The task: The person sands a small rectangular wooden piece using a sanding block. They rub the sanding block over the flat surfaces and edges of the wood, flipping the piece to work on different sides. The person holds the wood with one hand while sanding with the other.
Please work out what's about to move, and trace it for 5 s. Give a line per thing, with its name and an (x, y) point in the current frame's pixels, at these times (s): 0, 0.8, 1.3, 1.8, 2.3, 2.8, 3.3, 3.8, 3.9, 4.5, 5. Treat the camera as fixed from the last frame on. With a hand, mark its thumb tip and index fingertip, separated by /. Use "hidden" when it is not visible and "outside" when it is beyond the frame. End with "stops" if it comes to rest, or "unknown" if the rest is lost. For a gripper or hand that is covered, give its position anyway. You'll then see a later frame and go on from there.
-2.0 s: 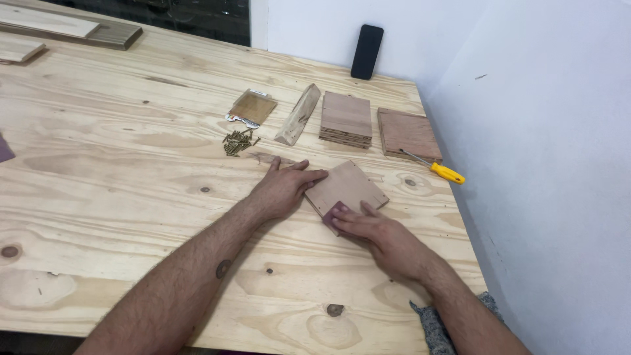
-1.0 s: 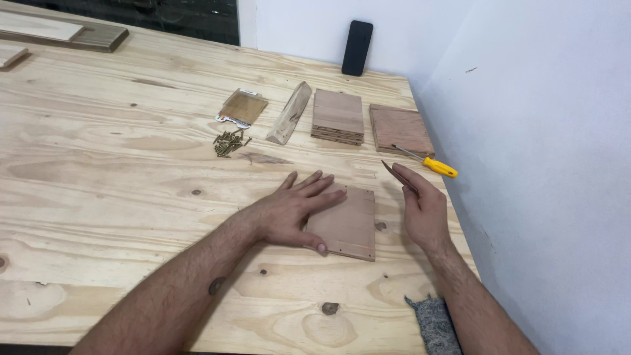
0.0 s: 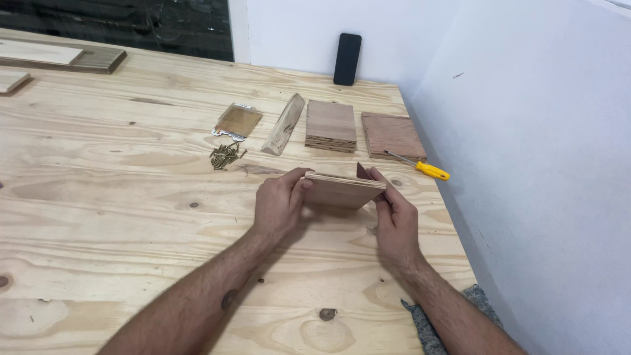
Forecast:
small rectangular plywood piece: (341, 191) (346, 202) (349, 207) (353, 206) (347, 195) (347, 203) (345, 196) (346, 198) (347, 195) (344, 195) (307, 195)
maroon sandpaper piece: (367, 177) (335, 195) (337, 191) (333, 196) (336, 192) (340, 189) (355, 181) (348, 187) (330, 203) (370, 176) (354, 193)
left hand: (310, 178)/(315, 170) (331, 211)/(329, 209) (336, 221)/(330, 218) (334, 220)/(327, 221) (328, 202)/(323, 204) (338, 211)/(341, 205) (339, 199)/(346, 186) (336, 205)/(344, 193) (339, 203)/(346, 191) (338, 200)/(347, 184) (269, 158)/(280, 180)
right hand: (382, 196)/(371, 167) (333, 226)/(320, 202) (326, 225)/(329, 179) (321, 237)/(322, 189) (320, 237)/(318, 192) (332, 223)/(331, 179) (356, 200)/(345, 170) (352, 211)/(335, 184) (333, 231)/(310, 210) (375, 194)/(363, 164) (364, 215)/(347, 188)

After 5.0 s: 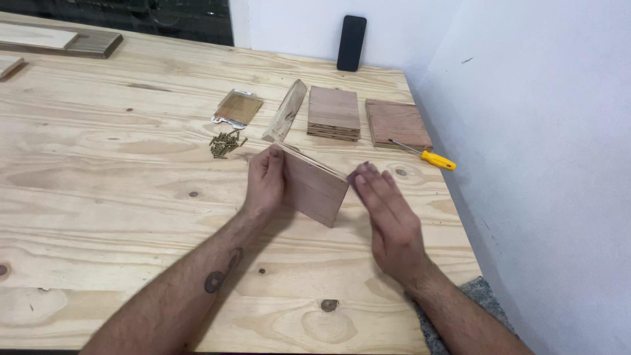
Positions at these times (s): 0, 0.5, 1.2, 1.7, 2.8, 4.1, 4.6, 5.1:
small rectangular plywood piece: (311, 185) (299, 193) (303, 195) (296, 189) (301, 196) (308, 203) (309, 203) (326, 221)
maroon sandpaper piece: (361, 183) (334, 211) (349, 197) (333, 209) (331, 218) (341, 204) (334, 219) (346, 204)
left hand: (272, 147)/(283, 169) (256, 142)/(264, 175) (262, 142)/(268, 175) (255, 140)/(266, 168) (271, 148)/(275, 172) (278, 157)/(278, 178) (287, 163)/(284, 184) (318, 197)/(312, 204)
right hand: (371, 207)/(354, 179) (355, 238)/(325, 220) (374, 222)/(341, 202) (358, 234)/(323, 221) (333, 249)/(322, 227) (349, 231)/(335, 209) (336, 257)/(322, 234) (347, 245)/(336, 217)

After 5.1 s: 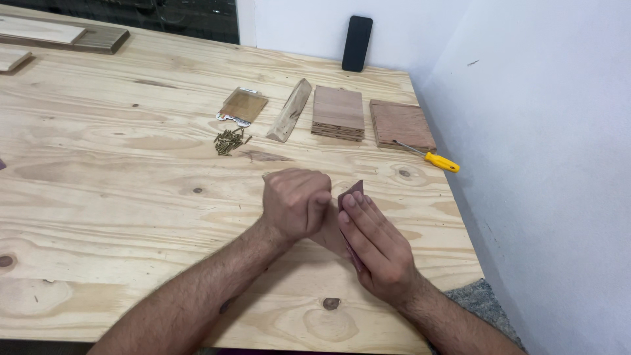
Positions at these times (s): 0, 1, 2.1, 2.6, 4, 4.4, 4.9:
small rectangular plywood piece: (331, 221) (353, 191) (360, 183) stops
maroon sandpaper piece: (352, 204) (370, 175) (397, 160) (395, 161) (371, 172) (336, 197) (343, 189)
left hand: (325, 197)/(318, 203) (348, 205)/(349, 169) (352, 198)/(354, 186) (345, 201)/(355, 180) (344, 203)/(354, 185) (336, 206)/(333, 212) (338, 208)/(339, 202)
right hand: (352, 245)/(342, 217) (359, 203)/(359, 169) (393, 180)/(390, 150) (394, 181)/(388, 152) (385, 194)/(363, 172) (351, 225)/(328, 207) (357, 220)/(334, 198)

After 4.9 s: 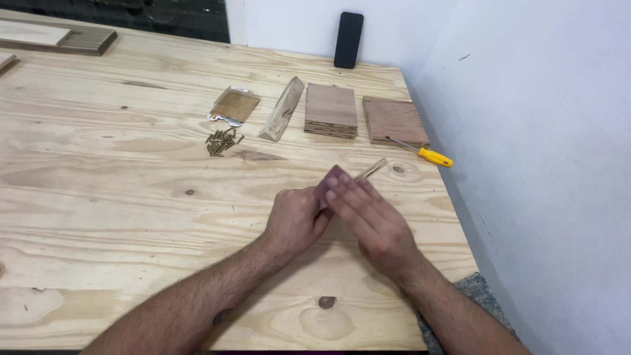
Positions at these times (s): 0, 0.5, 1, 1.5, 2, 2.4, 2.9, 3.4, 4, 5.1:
small rectangular plywood piece: (353, 183) (354, 184) (353, 184) (351, 185) (343, 176) (332, 177) (348, 190) (352, 181) (355, 180) (348, 185)
maroon sandpaper piece: (333, 187) (383, 164) (390, 160) (388, 162) (385, 151) (401, 151) (353, 168) (341, 174) (325, 192) (366, 170)
left hand: (330, 206)/(331, 201) (335, 201)/(347, 180) (336, 201)/(347, 179) (336, 201)/(347, 178) (322, 197)/(321, 171) (322, 190)/(321, 174) (339, 202)/(349, 183) (337, 202)/(339, 195) (329, 203)/(328, 201) (340, 197)/(339, 196)
right hand: (347, 218)/(324, 197) (390, 177)/(387, 147) (396, 173)/(394, 141) (389, 174)/(387, 141) (393, 172)/(386, 141) (402, 173)/(398, 141) (348, 190)/(344, 156) (334, 207)/(328, 167) (334, 208)/(314, 189) (368, 188)/(353, 161)

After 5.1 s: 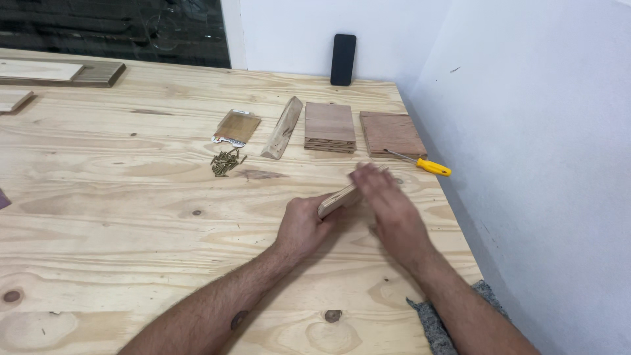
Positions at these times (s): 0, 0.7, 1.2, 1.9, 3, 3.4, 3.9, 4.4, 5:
maroon sandpaper piece: (363, 181) (358, 183) (352, 185) (343, 192) (382, 171) (335, 197) (324, 204) (331, 199) (350, 184)
left hand: (341, 209)/(339, 208) (341, 208)/(337, 210) (340, 209)/(341, 203) (337, 212)/(335, 211) (341, 209)/(339, 208) (330, 214)/(328, 214) (334, 209)/(332, 215) (329, 208)/(325, 213) (336, 210)/(335, 210)
right hand: (366, 199)/(350, 173) (364, 201)/(345, 177) (358, 205)/(340, 181) (354, 211)/(329, 194) (387, 187)/(370, 161) (340, 222)/(317, 205) (331, 231)/(306, 220) (337, 223)/(313, 208) (360, 204)/(337, 185)

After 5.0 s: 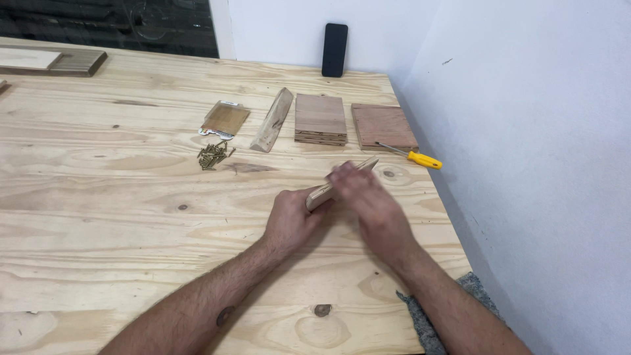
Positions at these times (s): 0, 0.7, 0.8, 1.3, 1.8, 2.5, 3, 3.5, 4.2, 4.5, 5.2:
small rectangular plywood piece: (340, 188) (341, 188) (344, 184) (343, 184) (342, 186) (339, 186) (343, 184) (338, 193) (336, 201) (333, 199) (337, 201)
maroon sandpaper piece: (341, 177) (363, 168) (324, 189) (327, 185) (327, 186) (341, 175) (321, 186) (337, 171) (362, 162) (340, 170) (357, 163)
left hand: (327, 204)/(327, 203) (330, 202)/(326, 205) (321, 203)/(318, 206) (320, 203)/(319, 208) (322, 203)/(318, 207) (329, 203)/(324, 204) (320, 202)/(316, 206) (330, 211)/(327, 218) (334, 206)/(331, 212) stops
right hand: (351, 197)/(328, 178) (365, 188)/(349, 164) (331, 216)/(308, 199) (332, 211)/(309, 193) (332, 210)/(311, 195) (350, 194)/(327, 177) (329, 210)/(306, 197) (345, 194)/(323, 172) (362, 187)/(349, 157) (348, 196)/(326, 174) (360, 185)/(345, 160)

